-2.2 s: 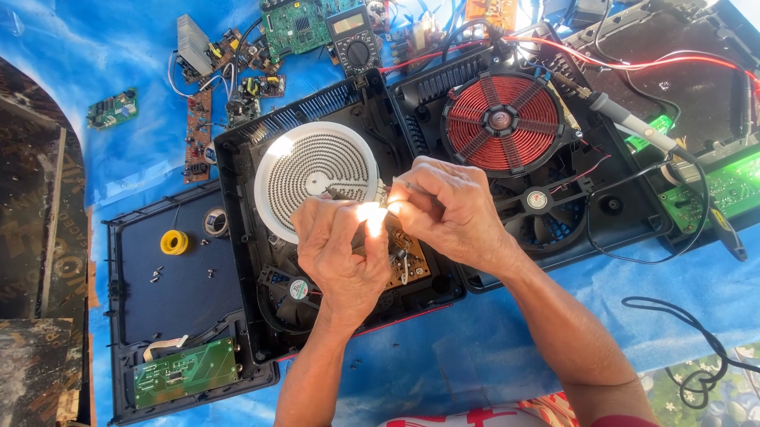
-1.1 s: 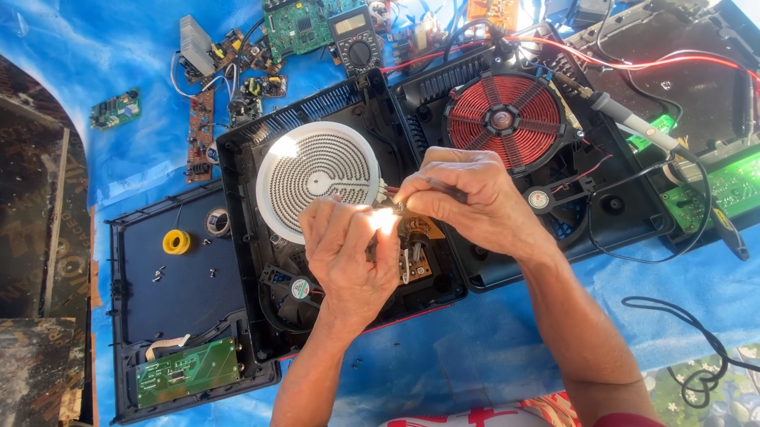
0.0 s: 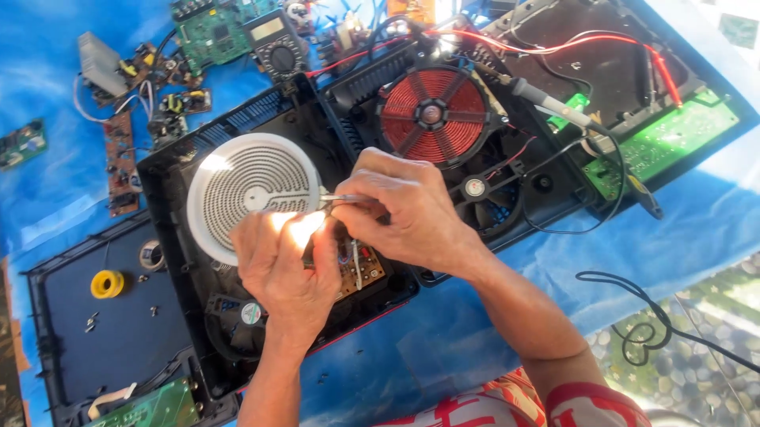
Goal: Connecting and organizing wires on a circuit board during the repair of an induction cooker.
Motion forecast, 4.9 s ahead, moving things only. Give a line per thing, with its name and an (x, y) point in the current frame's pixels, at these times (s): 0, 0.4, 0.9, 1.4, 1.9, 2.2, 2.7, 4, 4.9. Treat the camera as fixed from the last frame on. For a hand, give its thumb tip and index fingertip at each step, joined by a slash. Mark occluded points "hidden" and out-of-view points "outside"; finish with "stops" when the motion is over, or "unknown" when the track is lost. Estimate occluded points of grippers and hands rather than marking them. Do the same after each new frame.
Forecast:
small brown circuit board: (318, 231) (324, 227) (333, 219) (331, 211) (302, 186) (305, 189) (314, 201) (323, 202) (327, 222)
metal tweezers: (349, 200) (351, 189) (363, 164) (352, 142) (334, 195) (331, 202) (332, 202) (342, 201) (350, 239)
left hand: (318, 215)/(314, 225) (336, 207)/(326, 213) (342, 213)/(339, 209) (333, 206)/(337, 203) (301, 199)/(306, 194) (301, 202)/(306, 198) (308, 207)/(310, 206) (305, 216)/(312, 213) (321, 215)/(325, 222)
right hand: (339, 196)/(336, 205) (350, 191)/(360, 199) (347, 194)/(362, 205) (344, 177)/(341, 190) (352, 202)/(318, 171) (349, 211)/(320, 188) (339, 208)/(320, 191) (357, 192)/(323, 185) (338, 199)/(335, 203)

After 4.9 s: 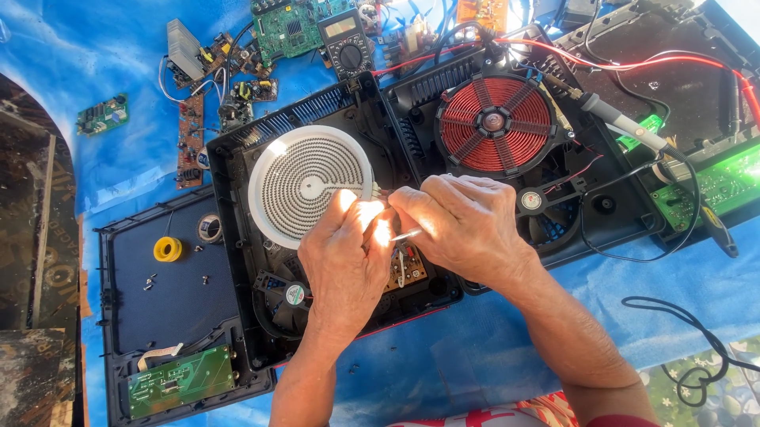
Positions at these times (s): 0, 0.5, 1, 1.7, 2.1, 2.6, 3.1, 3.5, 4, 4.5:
small brown circuit board: (387, 216) (386, 233) (386, 249) (396, 216) (389, 211) (386, 212) (386, 210) (387, 213) (387, 219) (386, 223)
metal tweezers: (407, 235) (399, 224) (499, 137) (449, 174) (437, 181) (437, 179) (440, 179) (433, 201) (427, 216) (428, 223)
left hand: (382, 209)/(384, 216) (374, 213)/(374, 234) (366, 246)/(369, 272) (384, 216)/(388, 216) (386, 210)/(388, 212) (387, 206)/(388, 209) (385, 207)/(386, 210) (387, 209)/(393, 214) (383, 219)/(392, 232) (377, 227)/(387, 236)
right hand: (400, 195)/(398, 199) (395, 195)/(399, 206) (521, 109)/(501, 116) (417, 191)/(416, 199) (401, 204)/(405, 211) (398, 196)/(401, 207) (394, 203)/(399, 206) (402, 187)/(405, 204) (417, 190)/(406, 211) (414, 194)/(407, 214)

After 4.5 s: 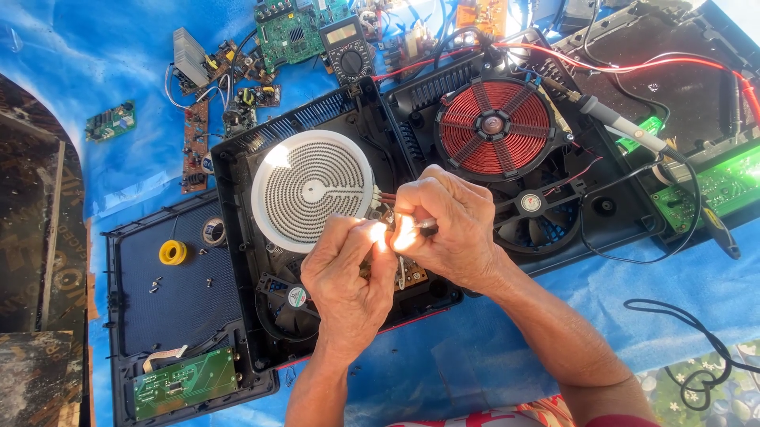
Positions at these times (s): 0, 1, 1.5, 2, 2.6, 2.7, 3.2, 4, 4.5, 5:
small brown circuit board: (385, 227) (407, 227) (417, 229) (410, 226) (379, 240) (382, 239) (377, 230) (387, 239) (388, 237) (388, 228)
metal tweezers: (426, 227) (687, 69) hidden hidden (409, 251) (406, 254) (415, 237) (408, 267) (396, 255) (418, 255)
left hand: (376, 230)/(386, 240) (393, 233)/(383, 233) (408, 231)/(402, 232) (398, 228)/(396, 237) (383, 226)/(383, 239) (386, 226)/(385, 240) (372, 227)/(375, 237) (382, 226)/(385, 231) (390, 226)/(394, 230) (388, 230)/(395, 236)
right hand: (413, 198)/(406, 218) (752, 29)/(758, 24) unknown

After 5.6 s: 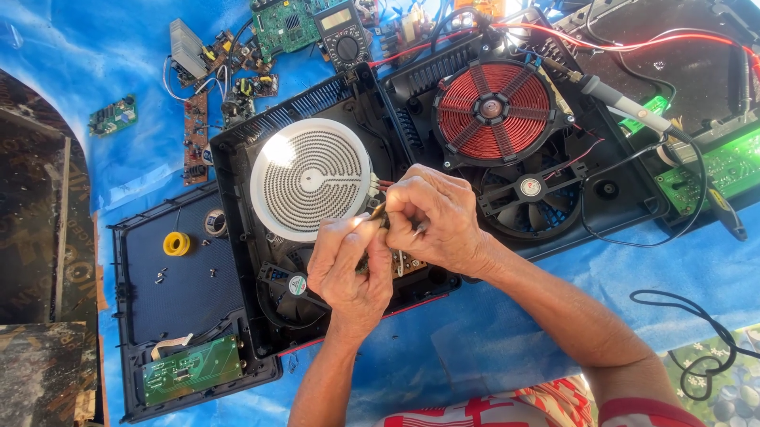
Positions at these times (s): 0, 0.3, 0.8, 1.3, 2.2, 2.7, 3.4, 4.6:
metal tweezers: (419, 228) (437, 217) (430, 217) (425, 227) (479, 166) (413, 258) (411, 234) (411, 226)
left hand: (376, 221)/(379, 224) (366, 217)/(363, 218) (373, 215)/(376, 212) (380, 223)/(388, 230) (364, 224)/(371, 229) (368, 212)/(371, 228) (380, 211)/(385, 215) (379, 212)/(382, 213)
right hand: (396, 188)/(393, 213) (383, 201)/(383, 195) (383, 201)/(383, 193) (395, 194)/(393, 219) (417, 149)/(414, 167) (379, 202)/(385, 215) (395, 196)/(387, 202) (393, 189)/(389, 199)

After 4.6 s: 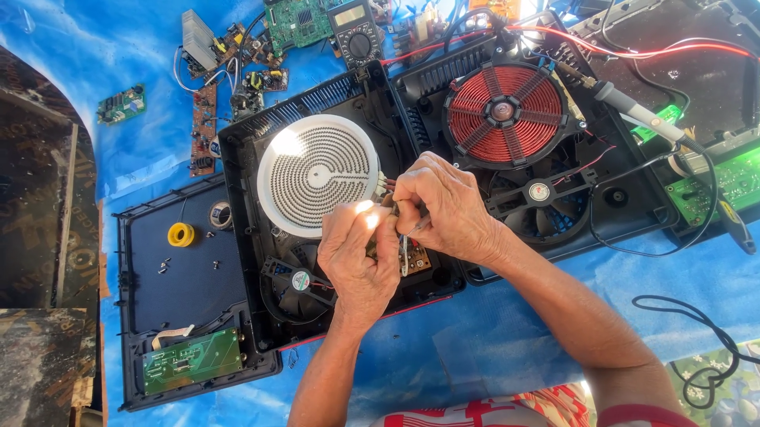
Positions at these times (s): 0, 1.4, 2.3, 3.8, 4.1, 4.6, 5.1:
metal tweezers: (420, 225) (438, 224) (429, 226) (435, 208) (440, 206) (435, 196) (440, 210)
left hand: (390, 210)/(393, 211) (382, 210)/(386, 208) (384, 206)/(385, 210) (374, 208)/(374, 206) (375, 210)/(381, 207) (387, 219)/(395, 217) (375, 215)/(390, 218)
right hand: (404, 188)/(400, 198) (395, 191)/(394, 192) (399, 192)/(392, 198) (395, 197)/(391, 193) (392, 196)/(390, 196) (395, 201)/(406, 215) (394, 198)/(389, 199)

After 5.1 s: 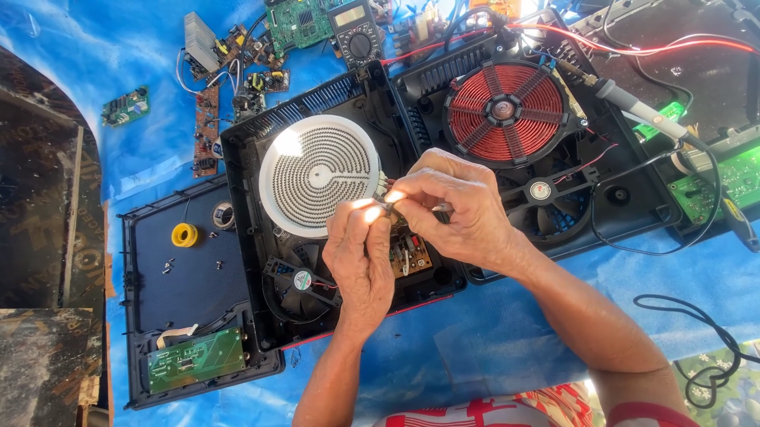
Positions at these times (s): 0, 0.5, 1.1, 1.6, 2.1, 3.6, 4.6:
small brown circuit board: (386, 209) (378, 218) (384, 227) (388, 221) (384, 213) (394, 227) (385, 191)
metal tweezers: (441, 209) (428, 222) (418, 227) (431, 203) (434, 202) (469, 188) (470, 157)
left hand: (375, 214)/(391, 217) (384, 215)/(394, 217) (372, 218)/(390, 224) (380, 222)/(390, 223) (370, 217)/(382, 220) (354, 221)/(365, 222) (357, 195)/(362, 196)
right hand: (394, 197)/(390, 198) (411, 202)/(408, 216) (419, 207)/(418, 227) (411, 204)/(410, 221) (391, 210)/(377, 205) (433, 196)/(421, 219) (408, 198)/(405, 195)

